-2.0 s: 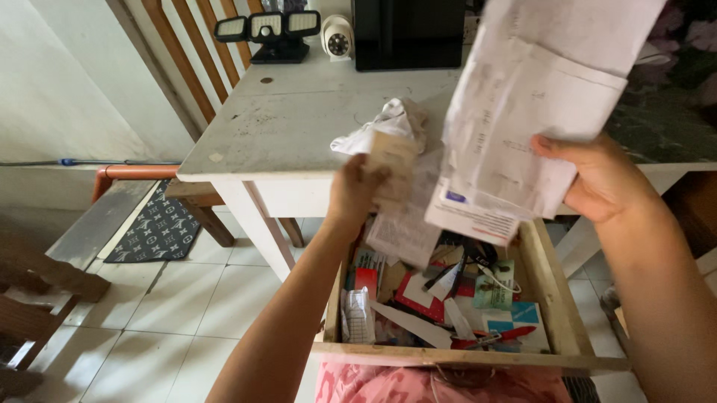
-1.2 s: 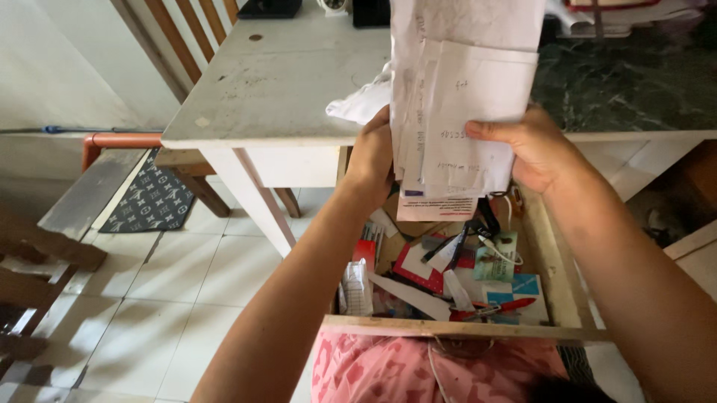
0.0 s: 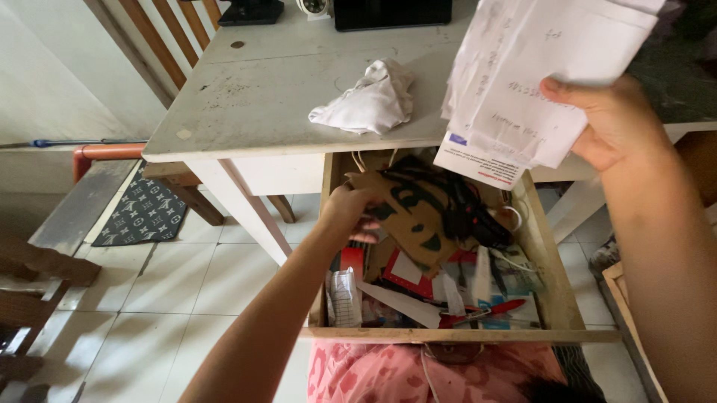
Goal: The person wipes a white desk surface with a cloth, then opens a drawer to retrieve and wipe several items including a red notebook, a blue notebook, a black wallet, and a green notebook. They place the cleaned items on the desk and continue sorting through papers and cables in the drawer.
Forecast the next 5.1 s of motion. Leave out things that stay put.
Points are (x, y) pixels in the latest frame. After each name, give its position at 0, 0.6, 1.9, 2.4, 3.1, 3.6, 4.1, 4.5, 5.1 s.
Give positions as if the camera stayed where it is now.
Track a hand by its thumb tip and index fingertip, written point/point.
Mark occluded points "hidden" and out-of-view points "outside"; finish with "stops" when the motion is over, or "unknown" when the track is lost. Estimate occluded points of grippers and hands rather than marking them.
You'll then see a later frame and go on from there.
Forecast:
stack of white papers: (538, 84) (533, 90) (513, 79) (535, 76) (516, 69) (417, 124) (437, 43) (437, 37) (452, 42)
brown printed paper bag: (412, 215) (380, 226) (406, 83) (432, 75) (403, 75) (344, 154) (354, 60) (377, 50) (408, 78)
red gift envelope: hidden hidden (423, 210) (416, 204) (370, 129) hidden hidden hidden hidden
left hand: (376, 195)/(381, 203) (332, 167)/(347, 176) (405, 198)/(405, 171) (396, 219)/(368, 191) (325, 119)/(336, 121) (343, 87)/(375, 82) (402, 91)/(406, 70) (419, 97)/(407, 74) (435, 59)/(431, 51)
right hand: (548, 86)/(544, 68) (545, 89)/(539, 73) (532, 73)/(539, 39) (553, 80)/(555, 49) (531, 81)/(528, 40) (447, 149)/(441, 131) (470, 76)/(472, 52) (459, 92)/(467, 70) (489, 69)/(491, 54)

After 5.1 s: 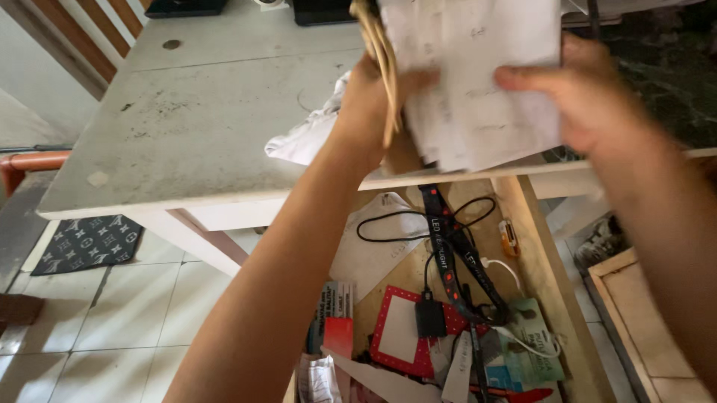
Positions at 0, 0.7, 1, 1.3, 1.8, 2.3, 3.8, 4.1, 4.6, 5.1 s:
stack of white papers: (476, 78) (506, 75) (510, 77) (520, 80) stops
brown printed paper bag: (394, 123) (440, 90) (447, 89) stops
black charger with cable: (430, 311) (430, 311) (430, 311) (428, 309) (440, 257) (519, 172) (577, 166) (535, 263) (529, 254) (514, 238)
short white cable: (521, 325) (521, 325) (521, 325) (521, 325) (521, 325) (521, 325) (484, 283) (440, 197) (538, 317) (432, 274)
left hand: (430, 72)/(421, 52) (419, 209)/(438, 190) (414, 248)/(459, 207) (439, 249)/(460, 234) (433, 218)/(451, 203) (508, 106)/(519, 95) (436, 250)/(442, 238) (400, 210)/(421, 188) (490, 267)/(485, 252) (439, 264)/(440, 271)
right hand: (504, 82)/(504, 56) (522, 83)/(557, 62) (539, 75)/(585, 38) (518, 153)/(515, 141) (459, 275)/(452, 230) (470, 179)/(460, 149) (532, 147)/(528, 153) (497, 241)/(498, 251) (492, 207)/(498, 228) (471, 212)/(465, 224)

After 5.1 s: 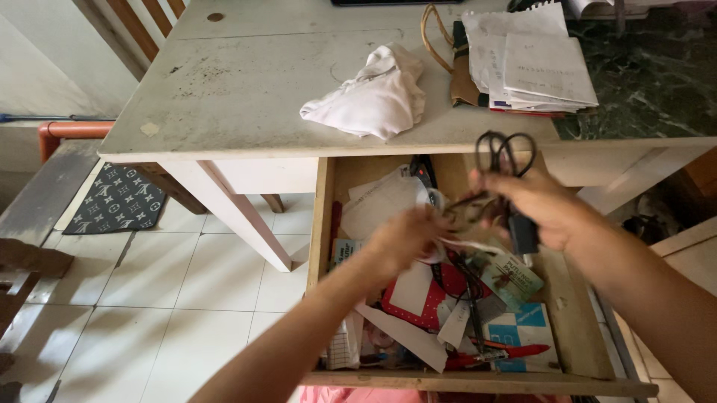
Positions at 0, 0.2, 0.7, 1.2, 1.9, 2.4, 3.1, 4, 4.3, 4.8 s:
black charger with cable: (513, 196) (475, 208) (408, 222) (404, 225) (363, 185) (363, 178) (349, 166) (363, 163) (368, 162) (341, 161)
short white cable: (439, 241) (392, 207) (387, 226) (373, 201) (356, 177) hidden hidden hidden hidden (351, 194)
black printed strap: (426, 179) (426, 179) (426, 179) (426, 179) (426, 179) (426, 179) (426, 179) (426, 179) (426, 179) (444, 190)
left hand: (446, 220)/(447, 231) (402, 206)/(408, 213) (389, 229)/(385, 226) (376, 173)/(367, 182) (388, 197)/(365, 177) (366, 176)/(343, 157) (363, 210)/(348, 163) (372, 175)/(358, 147) (369, 174)/(358, 153) (377, 216)/(387, 201)
right hand: (477, 176)/(471, 190) (446, 184)/(442, 199) (395, 187)/(398, 202) (401, 193)/(394, 197) (366, 170)/(355, 175) (377, 156)/(372, 151) (355, 142)/(346, 152) (377, 164)/(378, 146) (427, 185)/(421, 174) (445, 197)/(454, 194)

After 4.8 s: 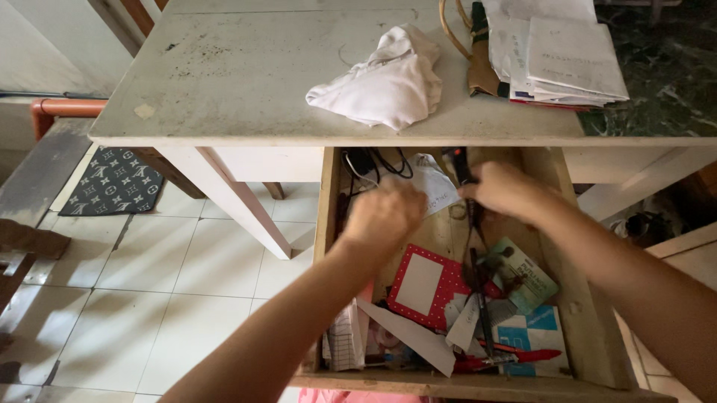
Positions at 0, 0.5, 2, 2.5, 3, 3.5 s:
black printed strap: (465, 190) (511, 233) (394, 155) hidden hidden hidden
folded white paper: (428, 185) (428, 185) (428, 185) (412, 203) (499, 252) (582, 227)
left hand: (388, 214)/(399, 197) (481, 239)/(487, 150) (376, 188)/(376, 145) (378, 178)/(373, 145) (381, 174)/(379, 137) (461, 208)/(439, 225)
right hand: (459, 195)/(469, 191) (484, 203)/(483, 206) (387, 160)/(391, 135) (433, 202)/(453, 170) (491, 200)/(491, 191) (545, 206)/(544, 197)

